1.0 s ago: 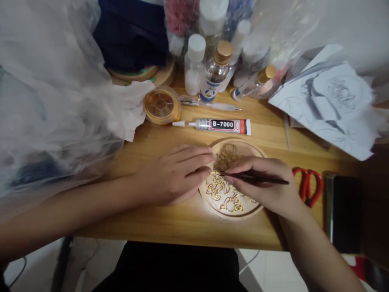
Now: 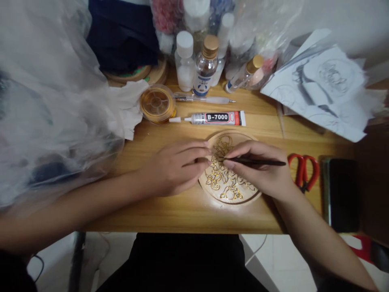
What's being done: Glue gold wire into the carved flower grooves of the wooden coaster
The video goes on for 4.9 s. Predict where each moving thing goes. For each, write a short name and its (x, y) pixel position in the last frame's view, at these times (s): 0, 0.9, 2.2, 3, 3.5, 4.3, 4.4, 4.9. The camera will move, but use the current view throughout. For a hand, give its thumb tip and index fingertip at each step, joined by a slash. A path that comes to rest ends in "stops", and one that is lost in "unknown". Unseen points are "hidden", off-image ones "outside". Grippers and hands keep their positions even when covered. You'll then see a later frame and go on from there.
black tweezers: (253, 161) (244, 166) (287, 143) (286, 146) (292, 150) (279, 153) (264, 155) (255, 158)
left hand: (201, 172)/(208, 167) (197, 175)/(205, 173) (206, 187)/(216, 163) (205, 191)/(216, 162) (206, 191)/(221, 165) (202, 189)/(210, 170) (201, 190)/(208, 171) (202, 186)/(206, 170)
right hand: (226, 165)/(228, 161) (221, 172)/(221, 168) (256, 135)/(256, 131) (254, 136)/(257, 137) (257, 139)/(259, 142) (243, 151)/(244, 144) (233, 159)/(235, 149) (226, 163)/(228, 158)

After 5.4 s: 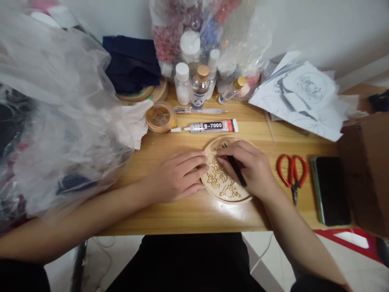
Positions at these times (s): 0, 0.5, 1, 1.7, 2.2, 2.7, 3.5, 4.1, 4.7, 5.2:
black tweezers: (234, 167) (229, 169) (229, 168) (237, 167) (235, 181) (236, 184) (234, 182) (238, 178) (233, 180) (233, 181)
left hand: (202, 186)/(208, 170) (204, 186)/(206, 171) (204, 184)/(207, 171) (205, 183)/(205, 171) (202, 176)/(205, 171) stops
right hand: (222, 160)/(218, 157) (214, 164)/(215, 159) (214, 163)/(215, 159) (225, 158)/(221, 157) (226, 173)/(216, 165) (225, 173)/(215, 166) (223, 172)/(213, 164) (226, 170)/(214, 162) (223, 172)/(211, 166) (222, 172)/(213, 166)

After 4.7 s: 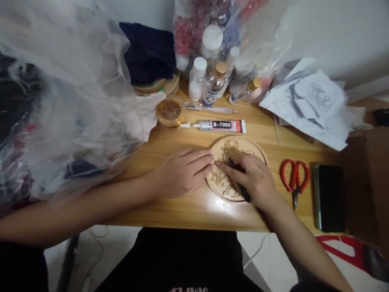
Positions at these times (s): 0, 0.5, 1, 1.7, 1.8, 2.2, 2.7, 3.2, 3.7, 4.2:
black tweezers: (239, 180) (238, 181) (238, 182) (239, 182) (239, 182) (241, 183) (244, 184) (281, 161) (269, 161) (266, 166)
left hand: (206, 175)/(212, 168) (207, 174)/(212, 168) (206, 174)/(212, 168) (206, 174)/(212, 168) (206, 174)/(212, 168) (206, 175)/(213, 168) (207, 174)/(212, 168) (207, 177)/(216, 174) (207, 169)/(207, 158) (195, 156)/(195, 146)
right hand: (229, 171)/(217, 164) (228, 171)/(219, 165) (228, 172)/(218, 164) (228, 172)/(217, 165) (227, 171)/(217, 165) (227, 171)/(219, 166) (233, 171)/(223, 167) (268, 152)/(259, 140) (268, 157)/(255, 149) (264, 162)/(253, 156)

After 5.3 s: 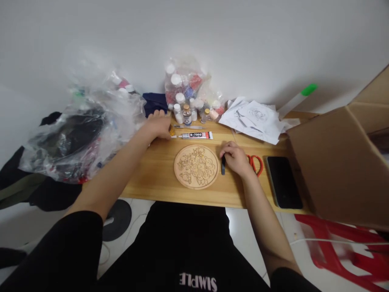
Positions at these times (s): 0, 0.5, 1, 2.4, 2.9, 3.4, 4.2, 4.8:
round carved wooden coaster: (196, 166) (196, 166) (196, 166) (196, 166) (195, 164) (197, 158) (199, 165) (198, 167)
spool of gold wire: (170, 131) (174, 126) (180, 143) (164, 143) stops
left hand: (169, 139)/(169, 127) (174, 133)/(175, 120) (186, 154)/(184, 144) (177, 185)/(178, 161) (178, 170)/(175, 149) (179, 163)/(177, 148) (186, 183)/(181, 153) (165, 149)/(154, 146)
right hand: (227, 155)/(219, 159) (227, 155)/(219, 159) (226, 154)/(218, 159) (215, 155)/(209, 153) (215, 150)/(212, 156) (221, 145)/(212, 152) (217, 149)/(213, 154) (217, 150)/(213, 149)

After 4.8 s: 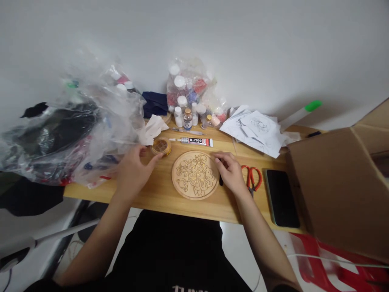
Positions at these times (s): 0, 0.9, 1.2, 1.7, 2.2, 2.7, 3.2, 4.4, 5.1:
spool of gold wire: (160, 148) (171, 144) (180, 145) (168, 151) (145, 168) (145, 188) (143, 201) (158, 185) (153, 169)
crumpled white tissue: (153, 129) (153, 129) (153, 129) (167, 122) (156, 117) stops
left hand: (161, 154)/(150, 150) (176, 154)/(179, 136) (183, 153)/(191, 137) (171, 159)/(179, 143) (152, 176)/(157, 158) (151, 193)/(156, 173) (134, 208)/(157, 190) (162, 192)/(162, 188) (151, 175)/(160, 166)
right hand: (216, 159)/(212, 157) (206, 143)/(198, 136) (196, 141)/(186, 133) (175, 134)/(176, 134) (156, 135)/(152, 133) (158, 165)/(156, 167) (178, 205)/(172, 195) (213, 210)/(214, 219) (223, 199)/(218, 202)

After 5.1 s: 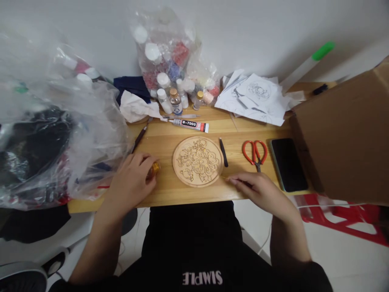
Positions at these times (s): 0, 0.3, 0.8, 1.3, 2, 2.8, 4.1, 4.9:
left hand: (151, 174)/(158, 162) (150, 169)/(158, 157) (164, 163)/(162, 148) (208, 140)/(212, 134) (216, 123)/(211, 126) (224, 135)/(222, 138) (138, 184)/(149, 175) (161, 201)/(167, 194)
right hand: (232, 182)/(227, 185) (240, 162)/(238, 167) (240, 153)/(238, 154) (232, 135)/(231, 137) (219, 141)/(223, 145) (244, 136)/(244, 126) (185, 242)/(179, 243) (243, 150)/(251, 154)

